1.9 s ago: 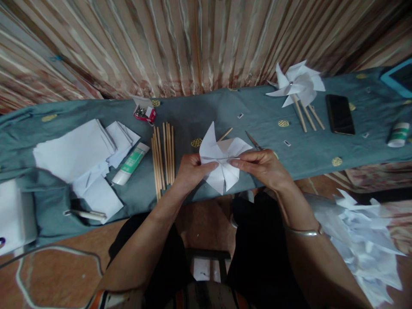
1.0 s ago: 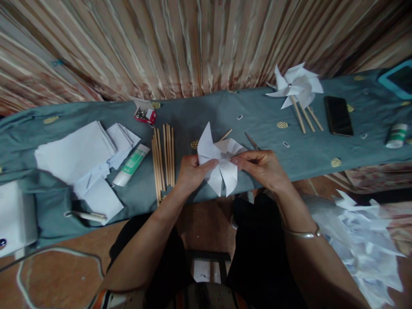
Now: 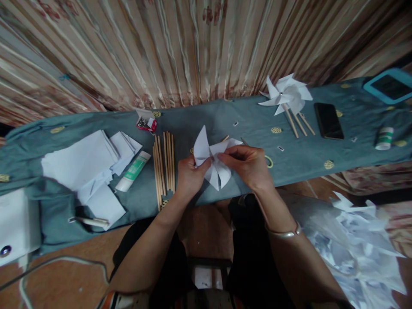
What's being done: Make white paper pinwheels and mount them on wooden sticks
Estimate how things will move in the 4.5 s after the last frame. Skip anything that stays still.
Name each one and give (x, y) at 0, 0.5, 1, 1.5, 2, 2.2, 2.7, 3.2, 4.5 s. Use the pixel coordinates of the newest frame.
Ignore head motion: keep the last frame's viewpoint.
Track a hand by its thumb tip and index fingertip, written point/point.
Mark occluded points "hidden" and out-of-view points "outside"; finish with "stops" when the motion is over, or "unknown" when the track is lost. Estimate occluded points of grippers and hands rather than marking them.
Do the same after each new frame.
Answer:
white paper pinwheel: (214, 158) (213, 159) (211, 161) (210, 160) (210, 159) (204, 154) (206, 153) (210, 154) (210, 154)
left hand: (212, 158)/(210, 160) (214, 159)/(211, 160) (215, 159)/(212, 158) (215, 159)/(212, 158) (211, 158)/(207, 156) (206, 154)/(202, 151) (208, 155)/(204, 153) (213, 156)/(209, 152) (214, 158)/(209, 155)
right hand: (216, 156)/(221, 159) (217, 155)/(219, 159) (215, 155)/(217, 159) (215, 154)/(217, 159) (220, 153)/(220, 154) (224, 165)/(212, 157) (214, 174)/(211, 174) (217, 161)/(216, 163) (215, 159)/(215, 163)

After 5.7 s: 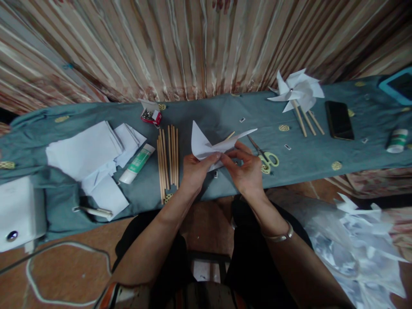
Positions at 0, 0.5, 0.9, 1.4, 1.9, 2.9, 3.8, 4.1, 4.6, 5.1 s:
white paper pinwheel: (216, 150) (200, 144) (178, 144) (193, 167) (216, 215) (191, 170) (219, 164) stops
left hand: (222, 154)/(216, 152) (205, 146)/(197, 143) (185, 149)/(179, 143) (197, 175)/(192, 166) (223, 232)/(210, 204) (193, 174)/(190, 167) (224, 167)/(220, 164) (224, 168)/(220, 166) (224, 169)/(220, 166) (224, 172)/(221, 168)
right hand: (221, 154)/(221, 159) (256, 145)/(251, 152) (247, 158)/(241, 156) (237, 166)/(231, 164) (233, 168)/(226, 167) (229, 169)/(227, 169) (227, 169)/(226, 168) (226, 169)/(225, 168) (225, 171)/(226, 169) (225, 173)/(226, 170)

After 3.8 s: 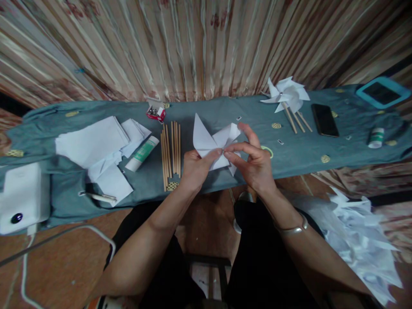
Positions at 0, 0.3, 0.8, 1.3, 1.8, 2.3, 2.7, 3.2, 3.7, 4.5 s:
right hand: (226, 153)/(225, 152) (225, 153)/(224, 153) (224, 154)/(224, 153) (224, 156)/(225, 155) (222, 155)/(224, 155) (221, 156)/(237, 131) (222, 153)/(237, 131) (218, 150)/(233, 131) (218, 150)/(232, 130) (221, 151)/(226, 138)

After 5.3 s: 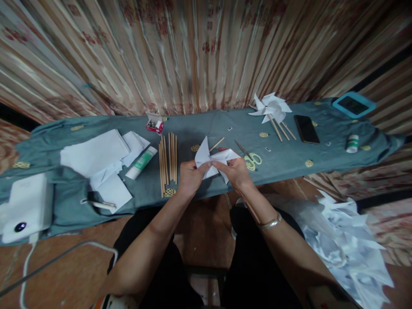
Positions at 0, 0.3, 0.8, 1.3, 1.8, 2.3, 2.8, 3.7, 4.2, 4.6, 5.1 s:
white paper pinwheel: (212, 160) (214, 158) (213, 159) (212, 159) (210, 158) (206, 160) (220, 157) (233, 179) (224, 177) (225, 164) (225, 159)
wooden stick: (216, 145) (216, 145) (216, 145) (216, 145) (216, 145) (216, 145) (216, 145) (212, 146) (232, 144) stops
left hand: (211, 163)/(210, 166) (215, 161)/(212, 159) (214, 163)/(211, 160) (214, 162)/(209, 159) (214, 162)/(208, 159) (209, 163)/(203, 161) (184, 146)/(185, 144) (212, 153)/(215, 147) (226, 154)/(227, 155) (225, 167)/(218, 168) (224, 170)/(220, 170)
right hand: (211, 162)/(215, 154) (215, 158)/(219, 149) (214, 160)/(215, 154) (213, 162)/(216, 152) (212, 162)/(214, 153) (206, 163)/(211, 157) (223, 157)/(225, 150) (238, 176)/(234, 164) (232, 176)/(230, 168) (239, 163)/(235, 155) (239, 160)/(237, 150)

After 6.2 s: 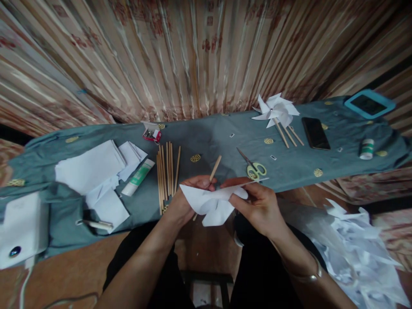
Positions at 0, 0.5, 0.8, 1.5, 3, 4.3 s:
white paper pinwheel: (216, 202) (219, 204) (220, 205) (225, 200) (225, 193) (226, 181)
wooden stick: (209, 181) (219, 182) (223, 184) (225, 181) (228, 181) (197, 212)
left hand: (214, 182)/(213, 184) (218, 192)/(217, 189) (219, 197)/(220, 194) (214, 195)/(206, 204) (208, 197)/(205, 205) (217, 195)/(219, 194)
right hand: (226, 195)/(221, 190) (232, 204)/(224, 196) (237, 204)/(228, 195) (239, 200)/(235, 192) (236, 190)/(231, 187) (231, 179)/(233, 177)

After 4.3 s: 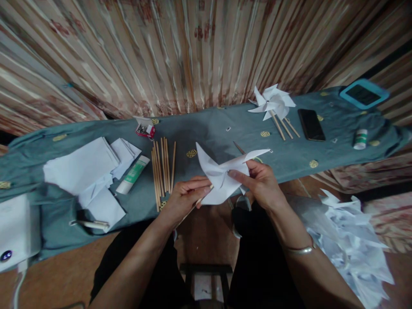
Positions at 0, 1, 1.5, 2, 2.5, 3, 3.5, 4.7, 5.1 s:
white paper pinwheel: (223, 175) (212, 190) (208, 192) (209, 193) (208, 192) (208, 191) (209, 180) (232, 171) (237, 169)
wooden stick: (194, 208) (205, 238) (205, 235) (209, 233) (211, 234) (210, 234) (210, 222) (220, 202) (226, 200)
left hand: (214, 189)/(216, 188) (215, 211)/(215, 206) (212, 214)/(210, 209) (214, 212)/(212, 213) (215, 213)/(212, 214) (215, 213)/(213, 213) (215, 202)/(212, 200) (232, 190)/(228, 188) (233, 197)/(228, 190)
right hand: (228, 173)/(229, 171) (216, 190)/(215, 188) (213, 191)/(212, 189) (214, 191)/(214, 188) (213, 191)/(214, 188) (211, 192)/(213, 190) (218, 173)/(221, 164) (233, 172)/(228, 170) (238, 165)/(232, 163)

